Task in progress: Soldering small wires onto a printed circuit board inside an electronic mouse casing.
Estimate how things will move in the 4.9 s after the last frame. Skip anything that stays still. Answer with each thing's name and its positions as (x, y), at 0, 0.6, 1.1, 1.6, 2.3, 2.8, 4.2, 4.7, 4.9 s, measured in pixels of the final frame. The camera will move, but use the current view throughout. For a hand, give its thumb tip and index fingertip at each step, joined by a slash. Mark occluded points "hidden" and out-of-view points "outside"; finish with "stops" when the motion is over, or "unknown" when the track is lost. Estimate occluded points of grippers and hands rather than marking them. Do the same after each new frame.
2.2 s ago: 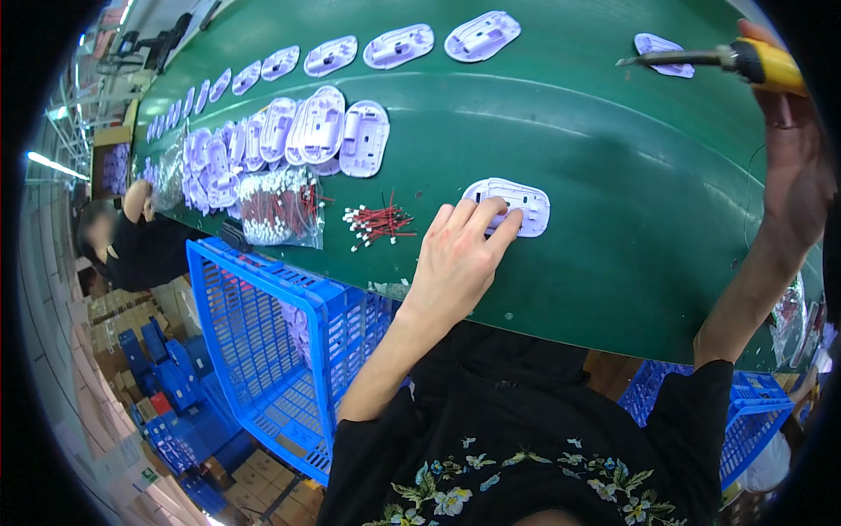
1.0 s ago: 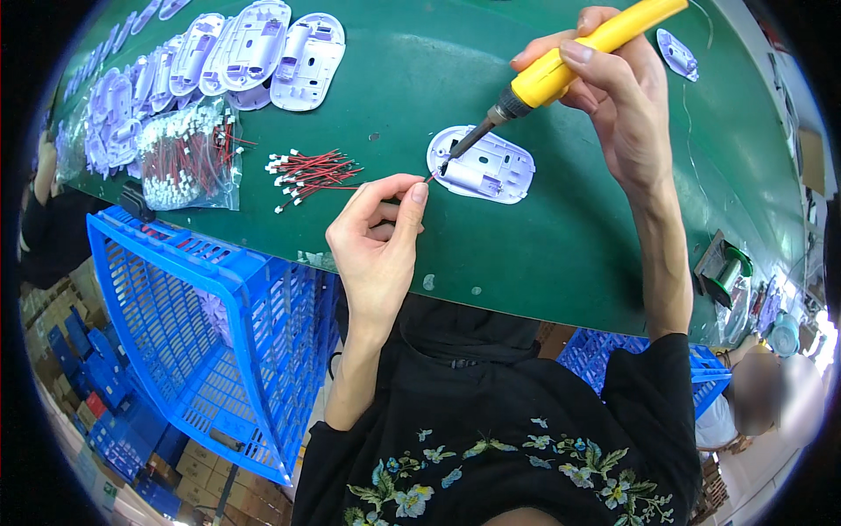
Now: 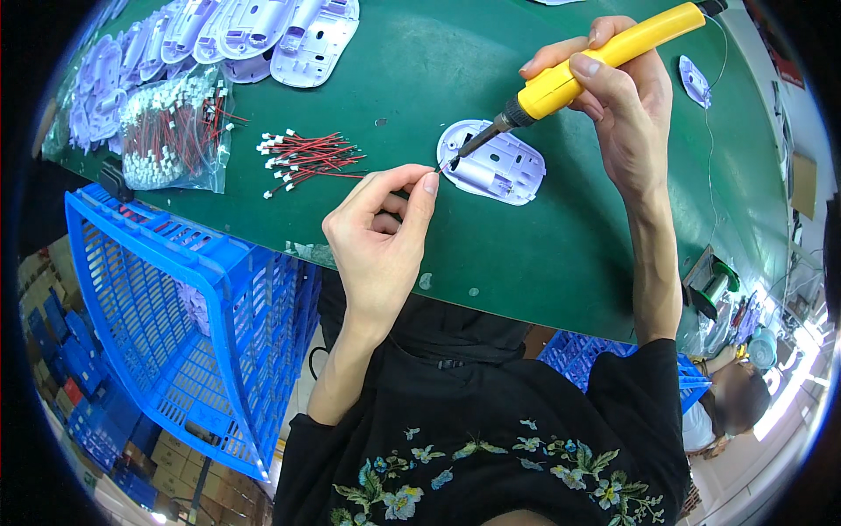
yellow soldering iron: (555, 88) (564, 87) (560, 89) (559, 91) (562, 89) (558, 89) (587, 82) (637, 122) (608, 124)
left hand: (428, 182)/(426, 173) (429, 180)/(427, 170) (429, 178)/(425, 166) (431, 178)/(428, 167) (432, 175)/(429, 168) (432, 176)/(428, 165) (432, 178)/(428, 171) (474, 211)/(477, 197) (474, 214)/(481, 197)
right hand: (581, 58)/(583, 39) (595, 62)/(593, 38) (590, 65)/(586, 38) (585, 66)/(584, 39) (584, 62)/(593, 37) (586, 55)/(588, 37) (617, 63)/(614, 7) (656, 92)/(662, 30) (642, 95)/(643, 26)

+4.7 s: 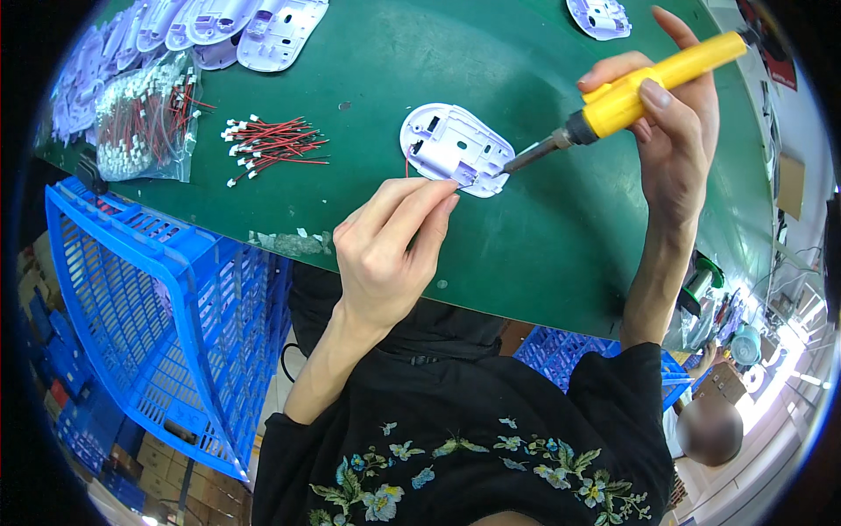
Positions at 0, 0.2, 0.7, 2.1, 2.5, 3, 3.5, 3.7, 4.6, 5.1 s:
yellow soldering iron: (618, 105) (586, 107) (581, 109) (582, 113) (582, 113) (580, 113) (582, 112) (625, 96) (665, 95) (675, 91)
lavender mouse casing: (457, 150) (457, 150) (457, 150) (457, 150) (457, 150) (457, 150) (457, 150) (457, 150) (463, 147) (105, 298)
red and black connector wire: (407, 171) (407, 171) (404, 173) (405, 172) (407, 172) (406, 173) (404, 173) (404, 172) (426, 192) hidden
left hand: (443, 199)/(445, 184) (443, 203)/(450, 185) (452, 201)/(450, 190) (453, 200)/(449, 192) (454, 201)/(450, 192) (454, 200)/(450, 192) (452, 201)/(450, 192) (452, 201)/(450, 191) (412, 170)/(435, 142) (116, 307)/(100, 298)
right hand: (638, 73)/(646, 14) (623, 75)/(627, 10) (601, 87)/(615, 16) (608, 99)/(618, 14) (604, 98)/(615, 12) (604, 93)/(614, 12) (609, 91)/(619, 10) (658, 88)/(659, 6) (739, 80)/(720, 45) (741, 83)/(691, 68)

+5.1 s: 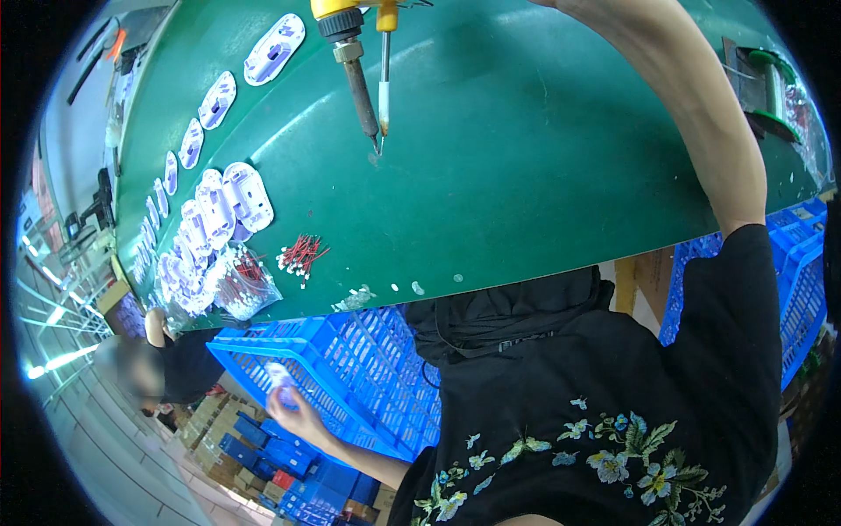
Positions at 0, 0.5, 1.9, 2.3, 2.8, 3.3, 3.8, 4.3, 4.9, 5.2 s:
yellow soldering iron: (344, 8) (353, 11) (296, 56) (291, 53) (289, 59) (290, 51) (290, 38) (289, 52) (283, 61) (294, 60)
left hand: (293, 387)/(280, 386) (338, 383)/(334, 381) (289, 183)/(208, 165) (274, 213)/(235, 212) (277, 195)/(243, 203) (264, 195)/(260, 174) (241, 201)/(341, 137) (252, 201)/(342, 168) (266, 190)/(343, 165) (270, 185)/(345, 160)
right hand: outside outside (274, 4)/(268, 40) outside/(294, 36) outside/(295, 32) outside/(299, 21) outside outside outside outside

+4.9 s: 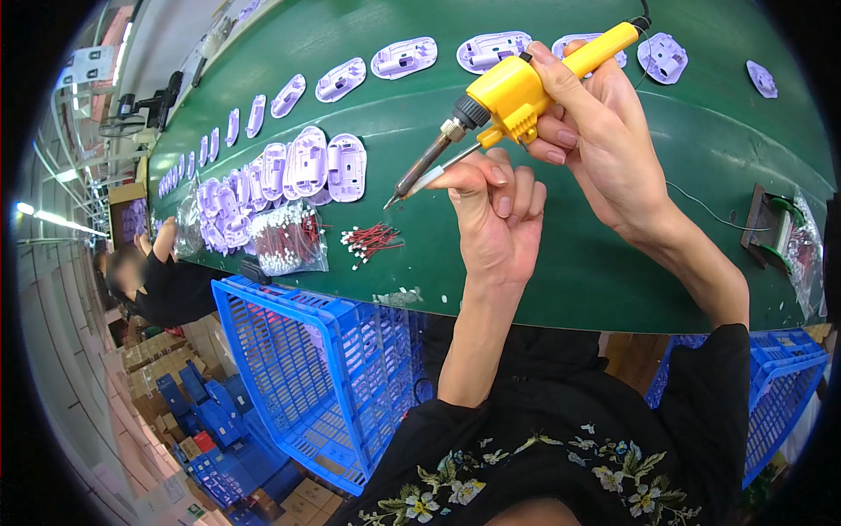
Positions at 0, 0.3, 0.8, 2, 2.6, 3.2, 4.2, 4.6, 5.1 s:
yellow soldering iron: (507, 92) (509, 94) (510, 94) (514, 85) (505, 94) (527, 56) hidden (625, 35) (510, 117)
lavender mouse casing: (586, 49) (586, 49) (586, 49) (586, 49) (586, 49) (586, 49) (643, 87) (481, 215) (483, 215)
left hand: (436, 170)/(496, 183) (436, 168)/(496, 180) (437, 160)/(496, 172) (426, 155)/(454, 113) (420, 165)/(447, 120) (449, 158)/(468, 126) (622, 115)/(628, 93) (479, 249)/(475, 218) (372, 246)/(365, 244)
right hand: (537, 48)/(547, 58) (532, 49)/(540, 60) (534, 52)/(544, 67) (533, 46)/(527, 73) (528, 42)/(520, 68) (555, 15)/(560, 34) unknown

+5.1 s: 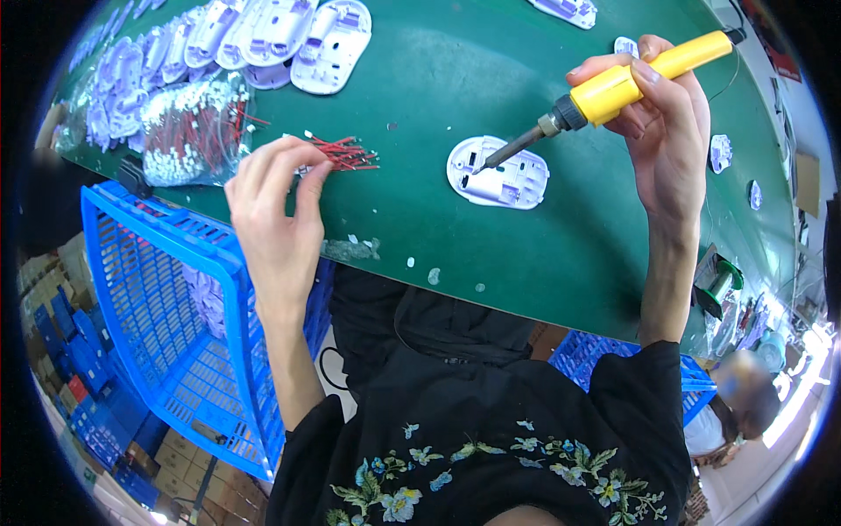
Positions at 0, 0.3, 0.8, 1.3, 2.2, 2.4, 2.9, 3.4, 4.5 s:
yellow soldering iron: (606, 95) (570, 93) (560, 101) (550, 103) (550, 111) (550, 110) (549, 110) (551, 109) (609, 122)
red and black connector wire: (315, 163) (428, 199) (431, 190) (449, 185) (454, 187) (453, 186) (452, 186) (451, 188) (443, 190)
left hand: (323, 166)/(316, 160) (419, 206)/(413, 190) (432, 195)/(431, 181) (444, 192)/(439, 183) (447, 196)/(445, 187) (447, 196)/(446, 185) (446, 194)/(444, 185) (446, 195)/(445, 187) (452, 212)/(454, 202)
right hand: (648, 59)/(637, 49) (600, 62)/(598, 51) (582, 69)/(597, 52) (567, 70)/(585, 52) (570, 82)/(587, 56) (570, 82)/(588, 57) (574, 78)/(588, 58) (566, 78)/(587, 53) (635, 88)/(643, 28)

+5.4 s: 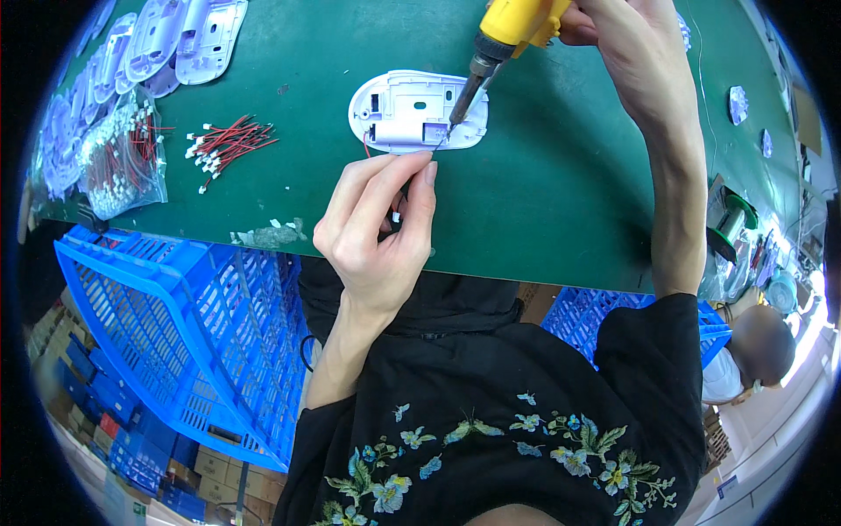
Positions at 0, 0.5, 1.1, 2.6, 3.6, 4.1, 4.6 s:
yellow soldering iron: (518, 18) (514, 6) outside outside outside outside outside
lavender mouse casing: (418, 110) (418, 110) (418, 110) (418, 110) (418, 110) (435, 152) (424, 136)
red and black connector wire: (393, 197) (389, 202) (494, 286) (494, 286) (494, 286) (418, 215) (330, 137)

